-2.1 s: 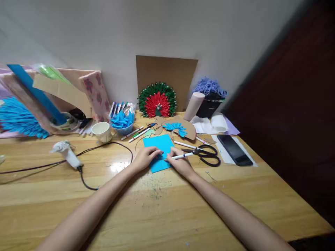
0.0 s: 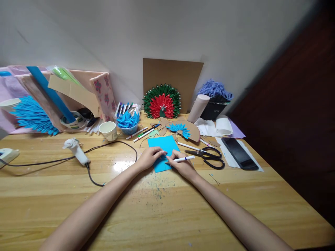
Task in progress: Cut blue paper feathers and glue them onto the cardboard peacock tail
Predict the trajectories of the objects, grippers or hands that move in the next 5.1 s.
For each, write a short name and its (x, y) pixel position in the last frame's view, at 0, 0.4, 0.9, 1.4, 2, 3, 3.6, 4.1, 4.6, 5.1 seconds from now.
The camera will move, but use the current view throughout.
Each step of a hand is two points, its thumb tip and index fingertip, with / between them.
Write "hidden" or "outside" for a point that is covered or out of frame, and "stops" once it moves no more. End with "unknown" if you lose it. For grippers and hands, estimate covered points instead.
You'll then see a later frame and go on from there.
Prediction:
white marker with blue band: (183, 159) (182, 160) (181, 161) (181, 160) (183, 158) (186, 153) (187, 153) (194, 153) (185, 159) (188, 158)
left hand: (165, 151)/(167, 155) (166, 151)/(167, 156) (165, 152)/(167, 156) (165, 152)/(167, 156) (166, 152)/(167, 156) (165, 151)/(166, 156) (165, 152)/(166, 156) (167, 154)/(168, 155) (167, 156)/(165, 156) (166, 157)/(172, 148)
right hand: (167, 157)/(173, 163) (167, 159)/(173, 165) (167, 161)/(174, 167) (167, 162)/(174, 167) (170, 155)/(174, 161) (173, 157)/(180, 161) (173, 156)/(180, 161) (177, 149)/(181, 157) (170, 156)/(169, 155) (174, 157)/(172, 156)

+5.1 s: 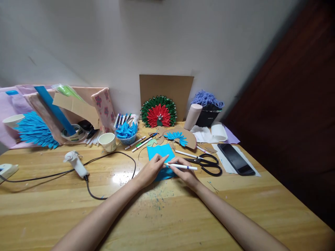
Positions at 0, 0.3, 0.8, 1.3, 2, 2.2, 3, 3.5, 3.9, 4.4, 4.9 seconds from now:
white marker with blue band: (181, 167) (181, 166) (182, 170) (147, 135) (140, 140) (138, 143) stops
white marker with red tip: (136, 143) (136, 143) (136, 143) (136, 143) hidden hidden (187, 167) (192, 170) (199, 169) (200, 170) (183, 167)
left hand: (165, 166)/(170, 157) (165, 168)/(165, 167) (166, 171)/(162, 171) (141, 145)/(140, 147) (133, 146)/(134, 148) (136, 148)/(134, 150) (168, 168)/(167, 167) (173, 175)/(170, 177) (179, 177)/(178, 184) (172, 179)/(162, 184) (162, 161)/(164, 169)
right hand: (171, 166)/(170, 165) (171, 166)/(170, 166) (171, 171)/(169, 170) (181, 153)/(180, 156) (178, 157)/(178, 159) (179, 158)/(178, 160) (173, 166)/(171, 164) (175, 170)/(174, 170) (182, 171)/(181, 175) (194, 164)/(192, 173) (176, 163)/(178, 161)

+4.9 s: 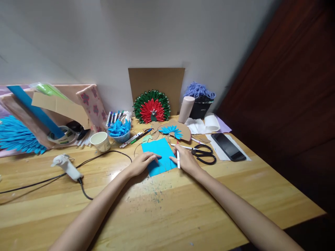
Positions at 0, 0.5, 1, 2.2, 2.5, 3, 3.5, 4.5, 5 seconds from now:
blue paper sheet: (160, 155) (167, 153) stops
white marker with red tip: (178, 160) (189, 152) (182, 159) (181, 161) (181, 162) (182, 160) (183, 160) (184, 156) (181, 161)
left hand: (157, 156)/(160, 164) (157, 160)/(161, 161) (159, 166)/(163, 164) stops
right hand: (172, 156)/(174, 155) (181, 149)/(184, 148) (170, 158)/(169, 160) (168, 159)/(173, 165) (168, 162)/(175, 168) (169, 158)/(174, 164) (169, 158)/(176, 163) (173, 158)/(180, 162) (167, 159)/(172, 164)

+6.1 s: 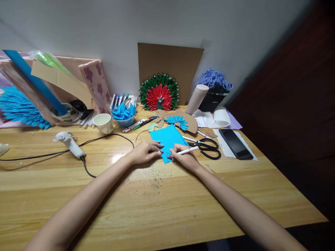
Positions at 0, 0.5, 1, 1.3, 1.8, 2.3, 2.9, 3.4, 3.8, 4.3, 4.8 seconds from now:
white marker with red tip: (184, 151) (184, 152) (184, 152) (188, 149) (190, 148) (187, 149) (192, 149) (184, 155) (197, 147) (195, 155) (194, 153)
left hand: (162, 154)/(165, 154) (161, 155)/(164, 154) (161, 155)/(165, 154) (160, 153)/(163, 153) (165, 154)/(168, 154) (164, 154)/(168, 154) (164, 150)/(165, 153) (163, 151)/(163, 151) (157, 145)/(163, 145) (154, 146)/(153, 149) (158, 147)/(147, 139)
right hand: (170, 149)/(175, 157) (170, 151)/(175, 158) (169, 153)/(175, 160) (174, 144)/(177, 150) (173, 146)/(178, 154) (172, 150)/(178, 157) (175, 146)/(178, 150) (171, 151)/(171, 151) (183, 140)/(180, 140) (179, 150)/(178, 153) (180, 149)/(177, 152)

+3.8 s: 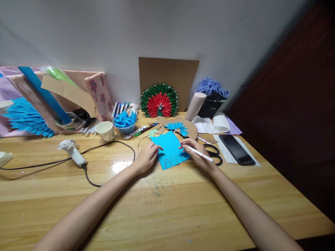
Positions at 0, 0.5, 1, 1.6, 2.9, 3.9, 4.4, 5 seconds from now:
blue paper sheet: (170, 150) (166, 150) (164, 148) (164, 145) (163, 146) (162, 146) (168, 132) (174, 147)
white marker with red tip: (197, 153) (196, 161) (195, 159) (194, 161) (185, 161) (200, 145) (205, 140) (205, 140)
large black scissors: (210, 153) (210, 153) (210, 153) (210, 153) (210, 153) (205, 145) (193, 145) (200, 150)
left hand: (158, 151)/(164, 151) (155, 152)/(154, 155) (159, 154)/(148, 145) (154, 148)/(148, 149) (166, 157)/(167, 159) (153, 146)/(148, 148) (158, 130)/(156, 129) (165, 138)/(166, 146)
right hand: (183, 146)/(180, 146) (180, 156)/(179, 160) (180, 155)/(178, 158) (178, 157)/(177, 161) (175, 160)/(174, 159) (204, 151)/(205, 150) (180, 144)/(179, 148) (180, 147)/(185, 150)

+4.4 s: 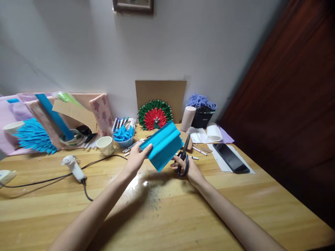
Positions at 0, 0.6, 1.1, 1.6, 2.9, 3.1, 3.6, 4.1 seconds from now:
blue paper sheet: (162, 145) (169, 158) (147, 141) (157, 143) (161, 153) (159, 151) (162, 154) (162, 155)
large black scissors: (184, 156) (190, 161) (168, 176) (167, 178) (167, 176) (166, 176) (166, 175) (170, 181)
left hand: (153, 144)/(152, 143) (161, 150)/(162, 158) (140, 140)/(140, 144) (150, 145)/(148, 146) (149, 146)/(149, 156) (149, 146)/(151, 155) (153, 148)/(155, 155) (152, 151)/(152, 146)
right hand: (174, 156)/(174, 159) (174, 158)/(180, 161) (171, 167)/(160, 181) (168, 170)/(161, 189) (169, 167)/(161, 187) (166, 169)/(161, 185) (167, 167)/(161, 184) (164, 169)/(162, 183)

